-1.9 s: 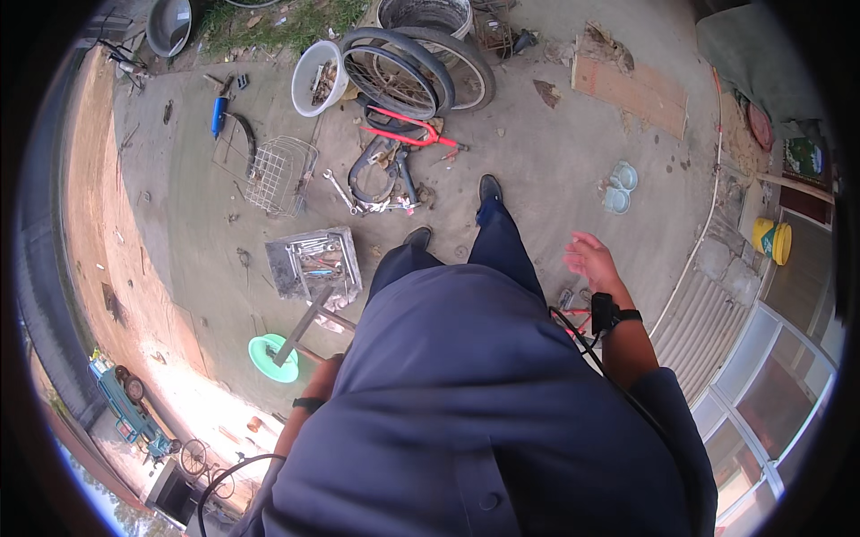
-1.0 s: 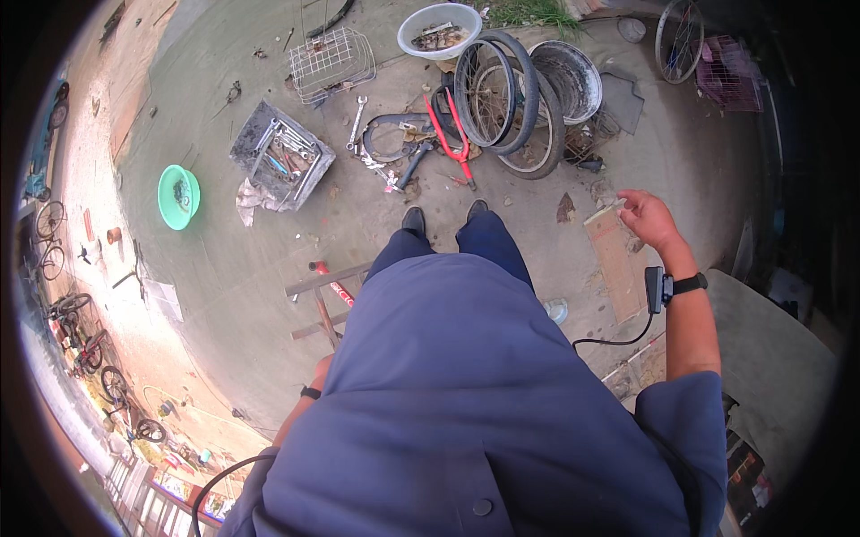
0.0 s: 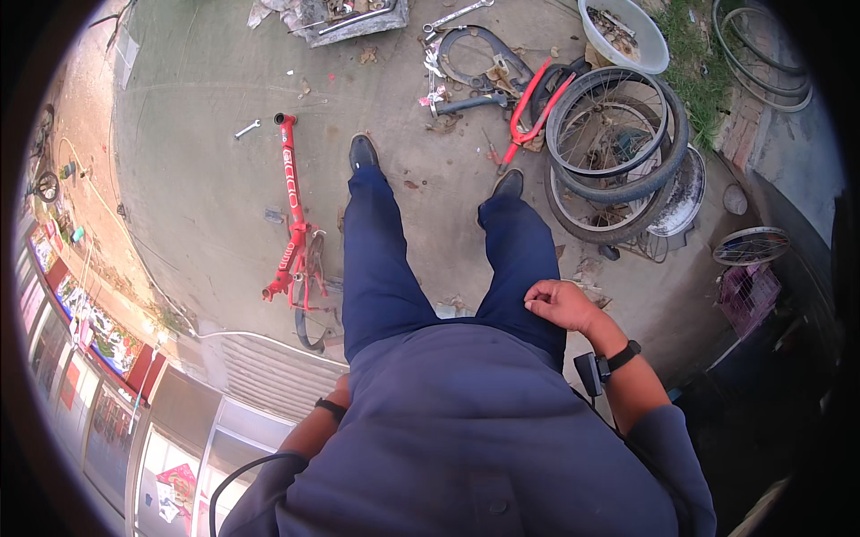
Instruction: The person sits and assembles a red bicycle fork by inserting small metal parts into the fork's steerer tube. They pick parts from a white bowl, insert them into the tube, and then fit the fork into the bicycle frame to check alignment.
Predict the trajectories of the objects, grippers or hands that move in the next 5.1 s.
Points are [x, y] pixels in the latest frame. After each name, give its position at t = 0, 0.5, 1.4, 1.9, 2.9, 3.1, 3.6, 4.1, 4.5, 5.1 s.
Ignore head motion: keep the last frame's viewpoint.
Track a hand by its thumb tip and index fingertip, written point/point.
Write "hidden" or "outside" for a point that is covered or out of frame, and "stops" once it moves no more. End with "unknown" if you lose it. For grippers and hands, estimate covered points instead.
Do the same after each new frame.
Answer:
small wooden stool with pink seat: [375, 280] [435, 285] [427, 245] [437, 230] stops
left hand: [369, 383]/[362, 378] [400, 322]/[398, 317] [407, 270]/[408, 262] [322, 208]/[319, 202] [324, 202]/[316, 188] [322, 200]/[314, 186] [319, 199]/[313, 185] [317, 200]/[311, 187] [314, 224]/[307, 214] [312, 218]/[306, 206]
right hand: [528, 306]/[527, 302] [501, 225]/[503, 222] [483, 170]/[481, 165] [494, 137]/[490, 128] [462, 212]/[463, 202] [442, 206]/[443, 196] stops

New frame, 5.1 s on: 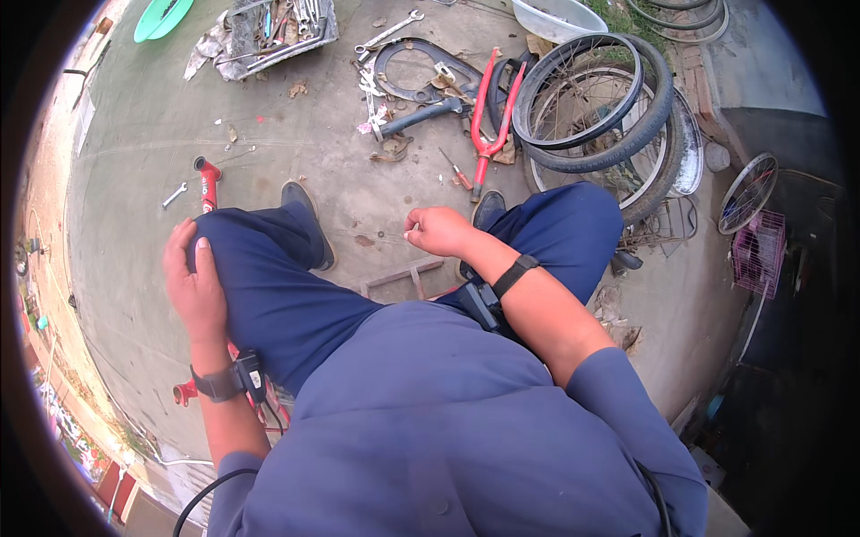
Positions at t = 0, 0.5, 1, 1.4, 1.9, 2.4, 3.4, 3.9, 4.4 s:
red bicycle fork: [486, 148] [486, 148] [487, 152] [487, 158] [487, 127] [475, 86] [312, 86] [377, 106] [312, 127]
left hand: [199, 242]/[194, 223] [203, 238]/[201, 218] [186, 248]/[191, 230] [184, 245]/[186, 229] [202, 245]/[201, 223] [207, 247]/[200, 233] [193, 270]/[184, 256] [192, 269]/[183, 255] [166, 230]/[160, 219]
right hand: [406, 238]/[408, 231] [419, 182]/[422, 179] [472, 174]/[482, 174] [475, 182]/[488, 184] [472, 141]/[492, 141] [476, 87]/[477, 87] [332, 52]/[330, 34] [376, 65]/[381, 43] [341, 130]/[337, 118]

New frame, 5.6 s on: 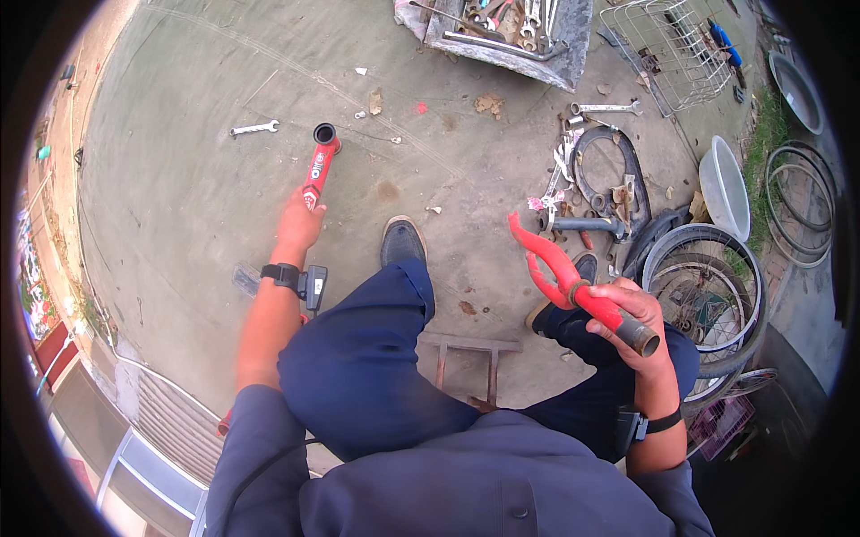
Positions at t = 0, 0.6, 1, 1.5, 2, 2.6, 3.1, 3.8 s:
red bicycle fork: [570, 289] [569, 273] [568, 280] [571, 298] [554, 344] [534, 291] [510, 225] [489, 201]
red bicycle frame: [304, 215] [309, 222] [310, 219] [323, 276] stops
left hand: [321, 208]/[300, 188] [327, 215]/[309, 194] [325, 216]/[308, 194] [268, 196]/[255, 174] [541, 370]/[563, 336] [519, 308]/[518, 268] [493, 232]/[478, 196] [466, 197]/[444, 160]
right hand: [580, 334]/[588, 291] [585, 315]/[594, 271] [581, 321]/[589, 280] [584, 322]/[580, 299] [542, 360]/[546, 332] [718, 233]/[700, 205] [724, 205]/[705, 211] [717, 203]/[709, 204]

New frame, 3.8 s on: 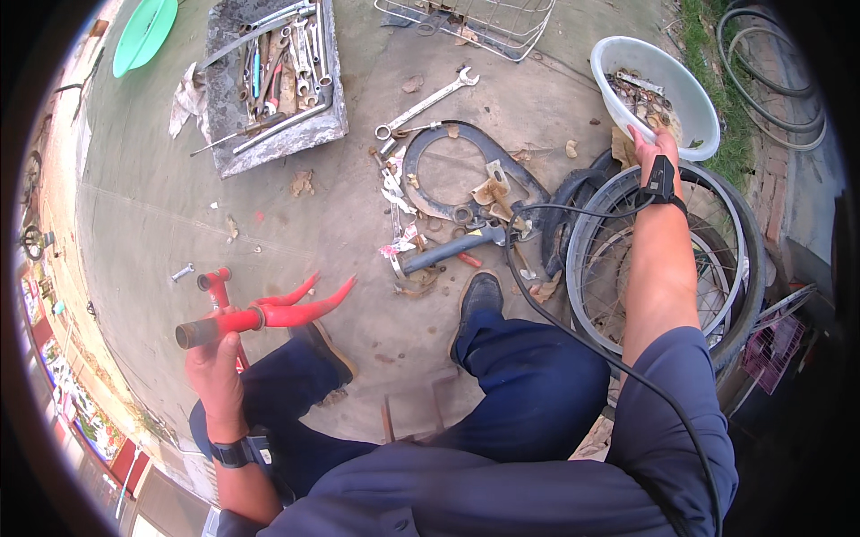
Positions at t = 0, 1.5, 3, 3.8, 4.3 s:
red bicycle fork: [266, 315] [192, 366] [179, 361] stops
white plastic bowl of small metal parts: [653, 98] [361, 188] [318, 197] [331, 207] [321, 219]
left hand: [230, 333]/[216, 309] [167, 379]/[154, 359] [150, 381]/[143, 366] stops
right hand: [656, 125]/[649, 129] [443, 213]/[439, 185] [396, 248]/[390, 225] [373, 278]/[372, 261] [359, 285]/[359, 273]

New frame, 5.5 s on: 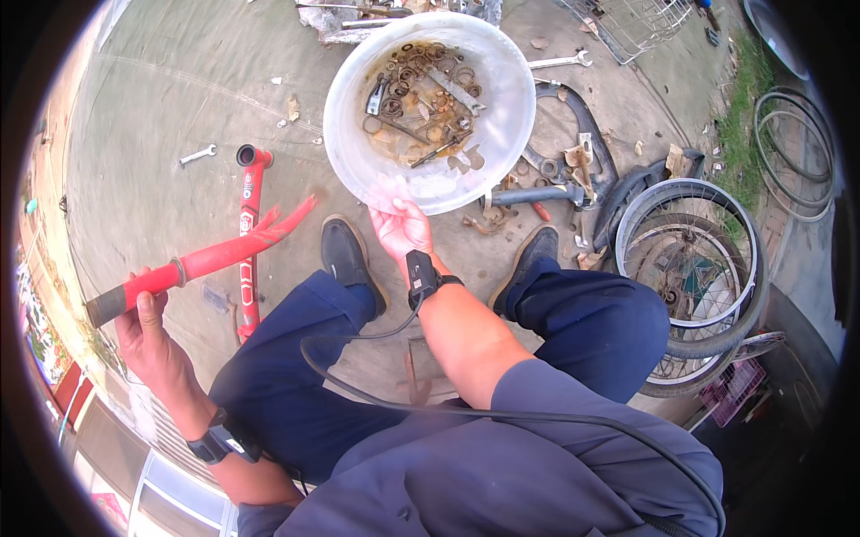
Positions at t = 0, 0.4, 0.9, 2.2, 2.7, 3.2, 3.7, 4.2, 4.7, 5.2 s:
red bicycle fork: [188, 267] [187, 273] [185, 276] [186, 275] [193, 266] [226, 273] [311, 311] [431, 330] stops
white plastic bowl of small metal parts: [430, 113] [433, 109] [436, 97] [427, 93] stops
left hand: [138, 292]/[133, 273] [139, 300]/[133, 281] [138, 301]/[133, 283] [138, 303]/[132, 283] [143, 291]/[136, 272] [186, 282]/[171, 250] [298, 303]/[293, 288] [427, 327]/[427, 309] [434, 339]/[442, 322] [437, 338]/[438, 319]
right hand: [394, 202]/[389, 177] [391, 197]/[391, 171] [392, 170]/[391, 159] [377, 150]/[352, 152] [384, 172]/[374, 181] [589, 100]/[574, 95] [729, 213]/[713, 181] [655, 204]/[642, 170] [613, 211]/[609, 174] [600, 206]/[595, 172]

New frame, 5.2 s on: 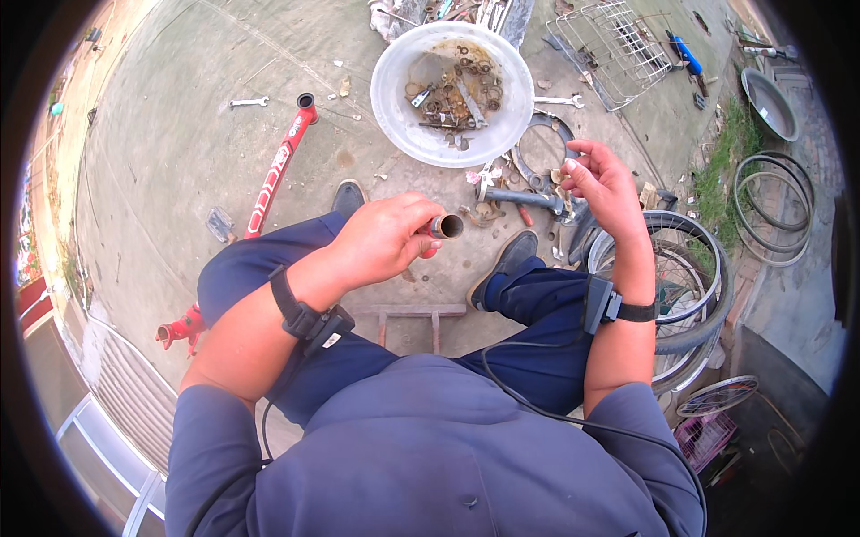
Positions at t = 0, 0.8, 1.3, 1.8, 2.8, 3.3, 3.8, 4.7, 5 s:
red bicycle fork: [433, 234] [437, 229] [438, 228] [435, 227] [432, 223] [430, 223] [422, 214] [412, 203] [412, 202]
left hand: [433, 244]/[439, 221] [436, 239]/[441, 216] [428, 240]/[443, 220] [435, 240]/[441, 217] [430, 234]/[434, 211] [428, 232]/[433, 207] [416, 218]/[423, 195] [409, 205]/[412, 180] [411, 202]/[409, 182]

